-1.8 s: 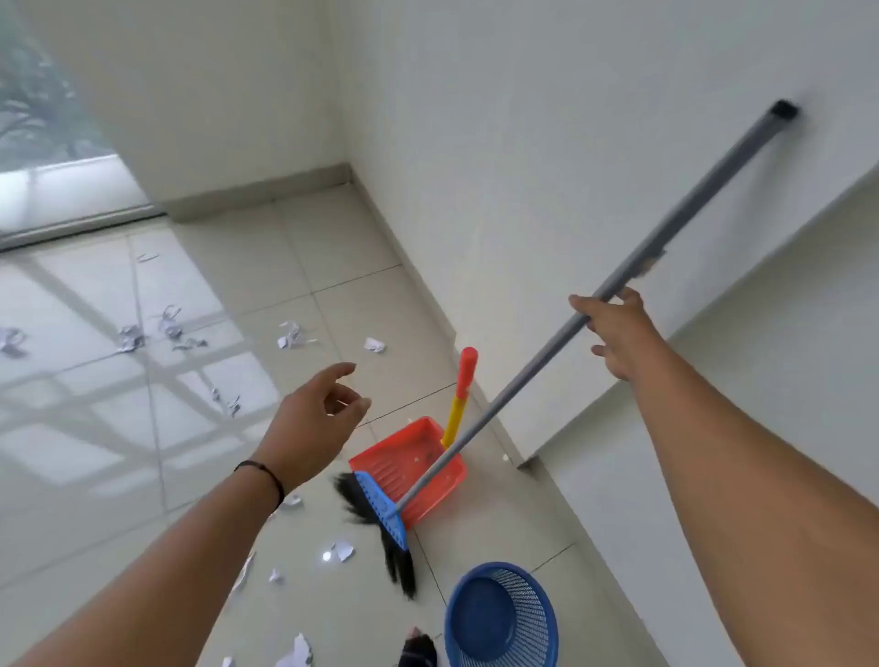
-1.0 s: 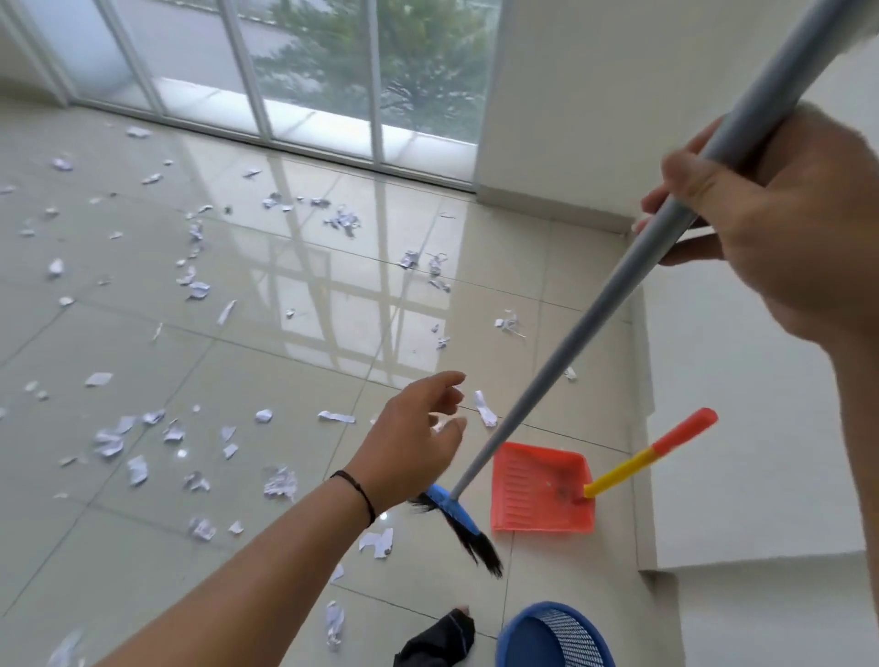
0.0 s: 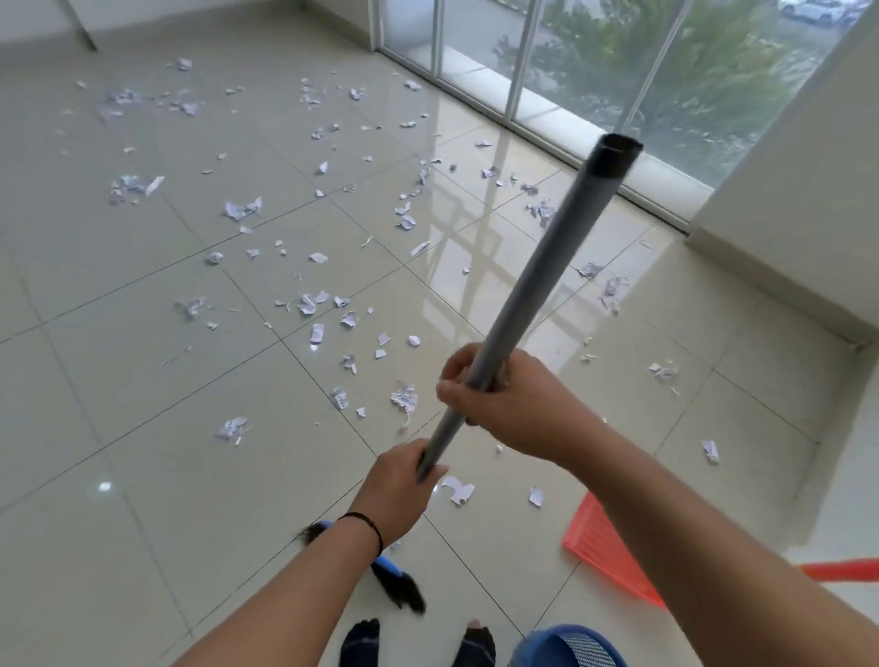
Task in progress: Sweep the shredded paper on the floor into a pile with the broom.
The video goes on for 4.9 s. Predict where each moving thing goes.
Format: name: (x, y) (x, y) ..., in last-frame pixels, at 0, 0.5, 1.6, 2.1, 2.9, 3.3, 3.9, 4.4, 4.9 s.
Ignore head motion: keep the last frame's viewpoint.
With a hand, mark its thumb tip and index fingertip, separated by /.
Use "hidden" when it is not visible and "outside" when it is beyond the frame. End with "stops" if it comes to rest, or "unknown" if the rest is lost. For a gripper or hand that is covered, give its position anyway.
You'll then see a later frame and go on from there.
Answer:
broom with grey handle and blue head: (437, 447) (520, 401) (658, 373) (542, 420) (345, 369) (118, 454) (93, 338) (121, 378) (279, 256)
shredded white paper scraps: (343, 275) (428, 300) (537, 288) (339, 275) (339, 275) (339, 275) (298, 273) (315, 265) (315, 265)
left hand: (443, 462)/(438, 470) (514, 411)/(503, 413) (630, 381)/(630, 379) (524, 431)/(523, 432) (369, 374)/(359, 357) (169, 456)/(159, 459) (165, 348)/(159, 354) (181, 399)/(169, 402) (305, 287)/(303, 292)
right hand: (436, 380)/(442, 378) (551, 360)/(542, 355) (738, 322)/(728, 308) (584, 374)/(580, 375) (336, 260)/(337, 244) (70, 391)/(84, 396) (9, 291)/(33, 302) (83, 275)/(112, 287) (265, 163)/(281, 173)

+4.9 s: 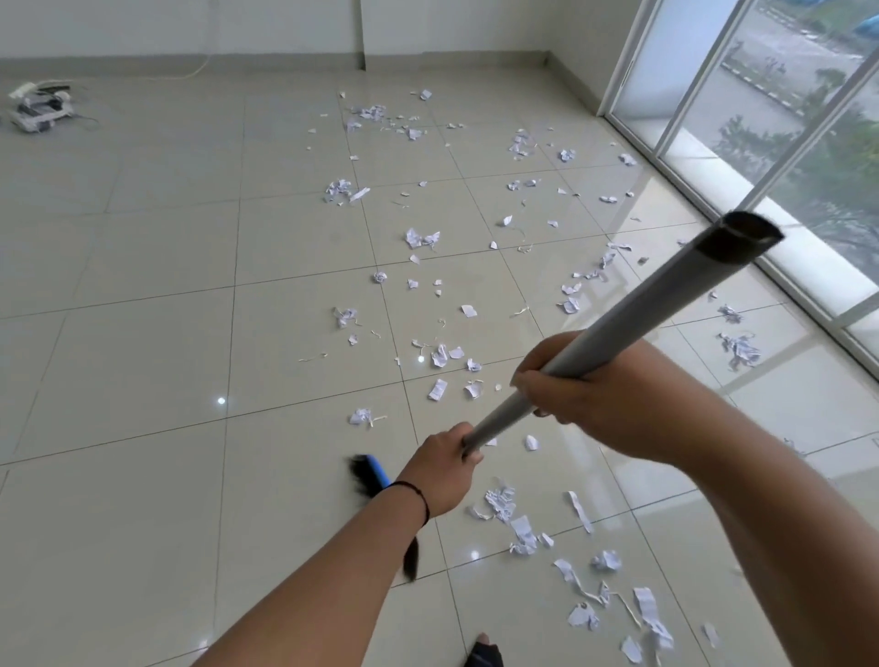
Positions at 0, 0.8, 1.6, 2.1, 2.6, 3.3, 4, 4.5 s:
broom with grey handle and blue head: (472, 440) (670, 440) (427, 358) (370, 266) (303, 210) (395, 159) (433, 168) (480, 164)
shredded white paper scraps: (481, 344) (555, 357) (511, 264) (371, 197) (323, 136) (402, 105) (449, 126) (480, 93)
left hand: (476, 450)/(471, 454) (649, 454)/(641, 456) (422, 374)/(427, 374) (391, 297)/(393, 299) (328, 246)/(328, 245) (408, 199)/(403, 200) (434, 206)/(434, 208) (485, 211)/(478, 206)
right hand: (524, 380)/(534, 387) (765, 360)/(755, 358) (509, 282)/(503, 290) (368, 189)/(383, 198) (325, 108)/(330, 127) (405, 86)/(411, 98) (454, 114)/(458, 124) (523, 74)/(520, 89)

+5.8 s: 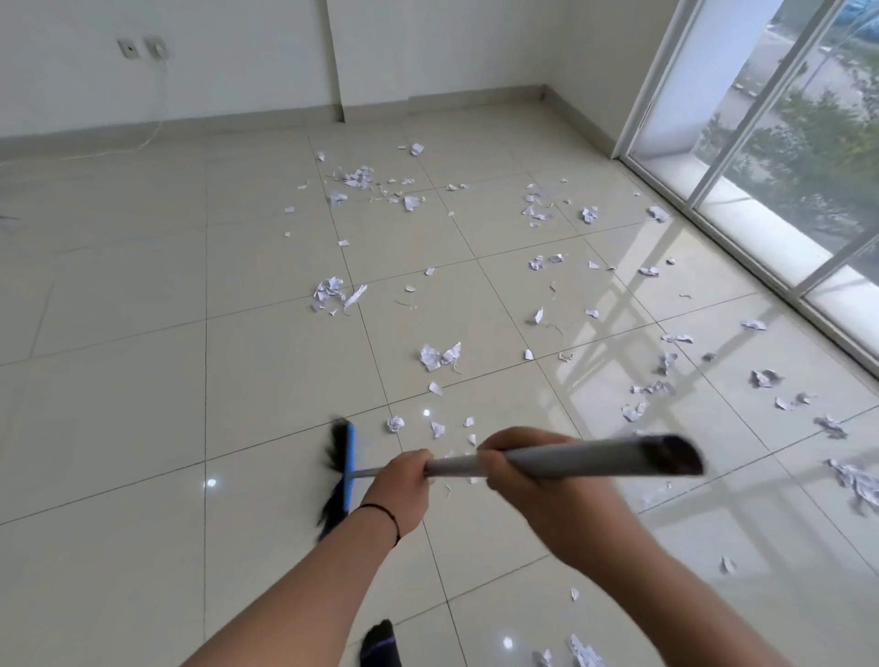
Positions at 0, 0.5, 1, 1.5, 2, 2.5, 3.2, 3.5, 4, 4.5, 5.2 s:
broom with grey handle and blue head: (429, 468) (509, 372) (502, 382) (420, 294) (330, 229) (311, 184) (308, 137) (299, 118) (325, 140) (343, 163) (427, 169)
shredded white paper scraps: (501, 378) (489, 337) (505, 333) (457, 285) (457, 285) (457, 285) (338, 78) (325, 45) (352, 76) (384, 95) (452, 118)
left hand: (421, 475)/(426, 482) (529, 397)/(527, 394) (517, 407)/(513, 408) (446, 325)/(443, 322) (333, 265)/(334, 267) (311, 223)/(318, 218) (322, 173)/(324, 178) (319, 162)/(326, 150) (338, 183)/(339, 184) (351, 197)/(362, 192) (438, 216)/(439, 215)
right hand: (487, 460)/(484, 479) (620, 277)/(600, 281) (537, 340)/(528, 335) (471, 162)/(478, 211) (370, 166)/(361, 169) (327, 146)/(326, 150) (300, 94)/(301, 99) (305, 65)/(301, 65) (315, 85)/(323, 99) (342, 124)/(348, 134) (453, 108)/(446, 112)

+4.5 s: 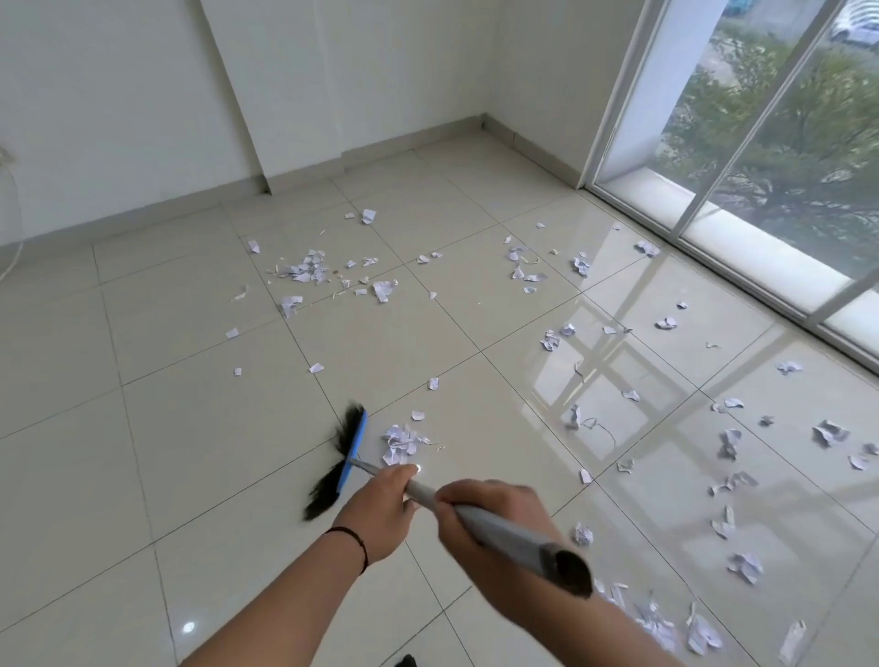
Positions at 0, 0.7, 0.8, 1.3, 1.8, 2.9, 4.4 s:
broom with grey handle and blue head: (409, 488) (653, 583) (640, 605) outside outside outside (179, 284)
shredded white paper scraps: (501, 406) (751, 544) (745, 544) outside outside outside (249, 168)
left hand: (411, 495)/(419, 467) (613, 563)/(609, 554) (594, 584)/(598, 568) (797, 634)/(793, 643) outside outside (192, 310)/(208, 312)
right hand: (447, 515)/(449, 508) (873, 647)/(843, 648) outside outside outside outside (168, 248)/(173, 248)

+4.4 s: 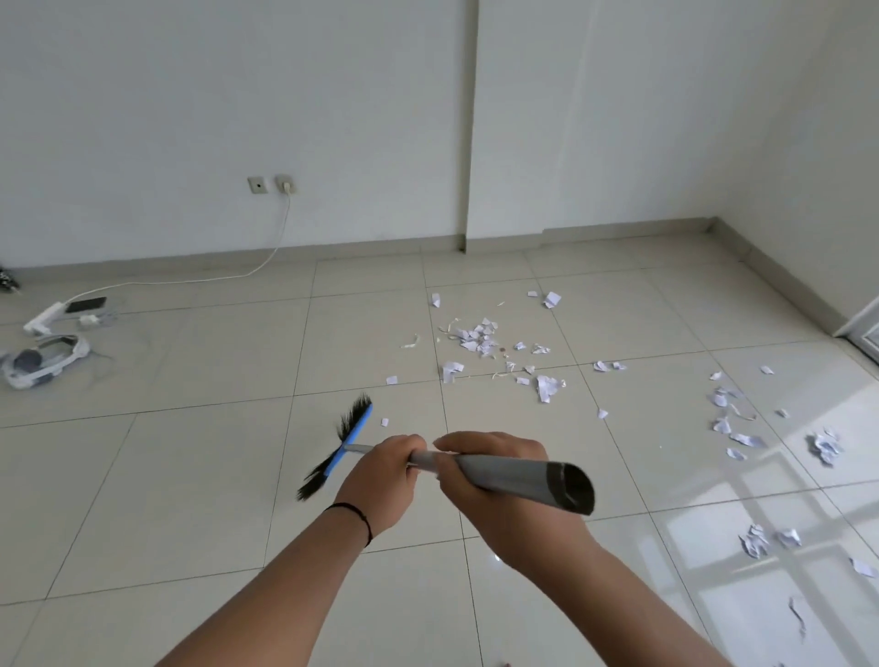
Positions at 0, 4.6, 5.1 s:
broom with grey handle and blue head: (415, 458) (638, 470) (789, 571)
shredded white paper scraps: (563, 385) (758, 429) outside
left hand: (406, 461)/(419, 467) (617, 487)/(615, 491) (744, 586)/(736, 586)
right hand: (438, 464)/(440, 455) (696, 489)/(683, 484) outside

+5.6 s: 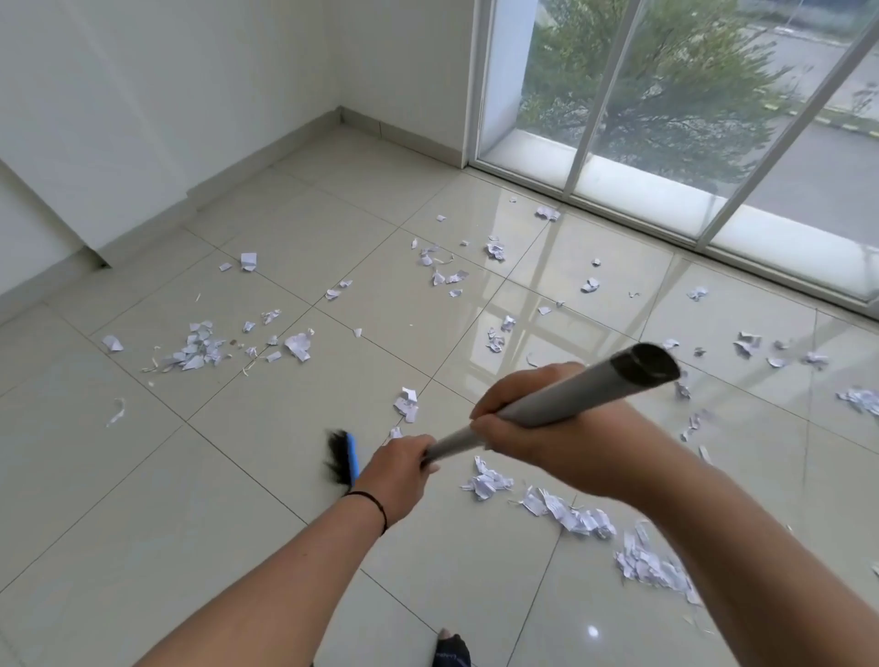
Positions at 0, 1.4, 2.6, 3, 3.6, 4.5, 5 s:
broom with grey handle and blue head: (431, 454) (464, 353) outside outside outside outside outside
shredded white paper scraps: (481, 440) (481, 440) (481, 440) (6, 235) outside outside (17, 227)
left hand: (433, 461)/(428, 467) (473, 367)/(467, 363) outside outside outside outside outside
right hand: (481, 421)/(475, 428) (565, 207)/(549, 198) outside outside outside outside outside

